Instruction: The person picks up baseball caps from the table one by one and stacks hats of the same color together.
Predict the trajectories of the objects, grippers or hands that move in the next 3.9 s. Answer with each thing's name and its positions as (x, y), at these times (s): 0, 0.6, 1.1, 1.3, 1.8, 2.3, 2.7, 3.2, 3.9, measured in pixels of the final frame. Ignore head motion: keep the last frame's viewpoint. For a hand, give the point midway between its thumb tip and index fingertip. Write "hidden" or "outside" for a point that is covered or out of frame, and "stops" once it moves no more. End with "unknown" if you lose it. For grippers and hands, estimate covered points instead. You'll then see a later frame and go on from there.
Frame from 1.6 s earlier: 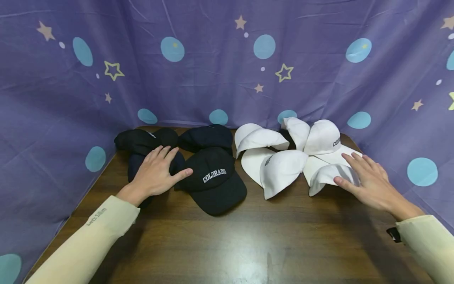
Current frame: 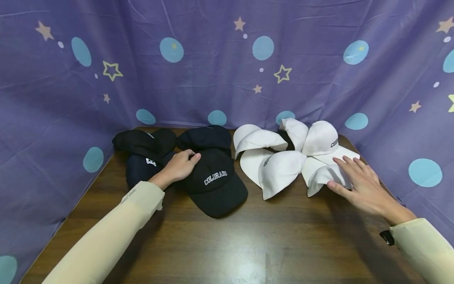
black COLORADO baseball cap: (214, 181) (215, 183) (214, 184) (214, 184) (211, 186) (204, 194) (199, 201) (193, 207) (188, 207)
left hand: (193, 155) (197, 155) (199, 154) (199, 154) (197, 155) (195, 160) (191, 165) (186, 170) (179, 172)
right hand: (327, 170) (325, 170) (319, 171) (317, 172) (314, 173) (309, 175) (305, 175) unknown

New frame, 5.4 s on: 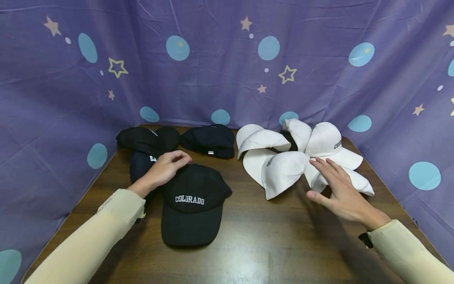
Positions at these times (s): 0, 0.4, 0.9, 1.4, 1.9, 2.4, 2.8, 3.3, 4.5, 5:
navy baseball cap with white R: (143, 165) (143, 165) (143, 165) (143, 165) (143, 165) (143, 165) (143, 165) (154, 175) (139, 172) (135, 164)
left hand: (185, 159) (182, 155) (172, 151) (161, 151) (140, 149) (129, 157) (128, 163) (135, 169) (115, 142) (119, 129)

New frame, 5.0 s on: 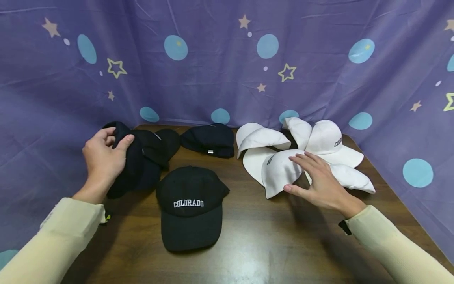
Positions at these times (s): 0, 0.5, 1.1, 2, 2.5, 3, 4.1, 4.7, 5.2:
navy baseball cap with white R: (133, 164) (136, 154) (143, 150) (198, 147) (216, 158) (233, 167) (248, 197) (262, 200) (264, 200)
left hand: (118, 130) (127, 119) (136, 112) (187, 114) (213, 125) (236, 137) (256, 167) (270, 171) (272, 170)
right hand: (283, 172) (286, 172) (285, 172) (289, 173) (294, 172) (297, 173) (297, 171) (300, 169) (301, 169)

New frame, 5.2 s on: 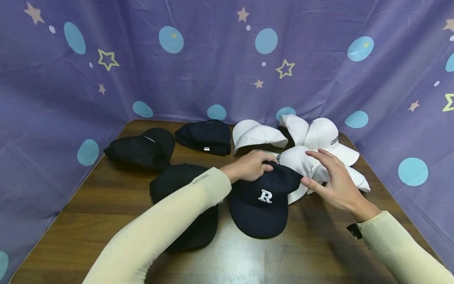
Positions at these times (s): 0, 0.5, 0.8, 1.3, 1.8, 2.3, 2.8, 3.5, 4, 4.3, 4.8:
navy baseball cap with white R: (262, 198) (261, 203) (262, 203) (260, 205) stops
left hand: (270, 168) (266, 171) (262, 170) (260, 171) (260, 170) (260, 166) (254, 160) (246, 161) (241, 158) (235, 155) (232, 154)

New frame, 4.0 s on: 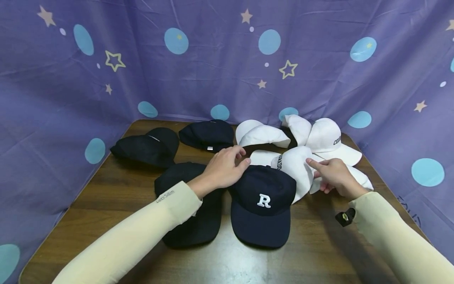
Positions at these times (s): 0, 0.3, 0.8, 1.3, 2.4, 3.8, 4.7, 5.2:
white COLORADO baseball cap: (294, 166) (293, 166) (292, 165) (298, 163) (335, 148) (340, 206) (342, 204) (344, 204)
left hand: (243, 157) (238, 154) (234, 153) (231, 153) (227, 152) (226, 151) stops
right hand: (304, 167) (303, 165) (301, 161) (310, 146) (349, 124) (338, 174) (341, 170) (342, 171)

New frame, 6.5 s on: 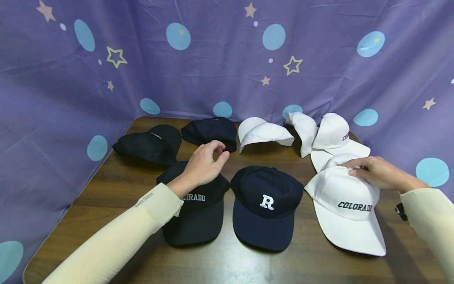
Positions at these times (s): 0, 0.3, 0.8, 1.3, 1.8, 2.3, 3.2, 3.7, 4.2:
left hand: (222, 151) (220, 151) (216, 151) (212, 151) (200, 147) (166, 139) (128, 147) (131, 150) (127, 145)
right hand: (340, 170) (339, 171) (339, 170) (329, 166) (315, 164) (311, 161) (313, 162) stops

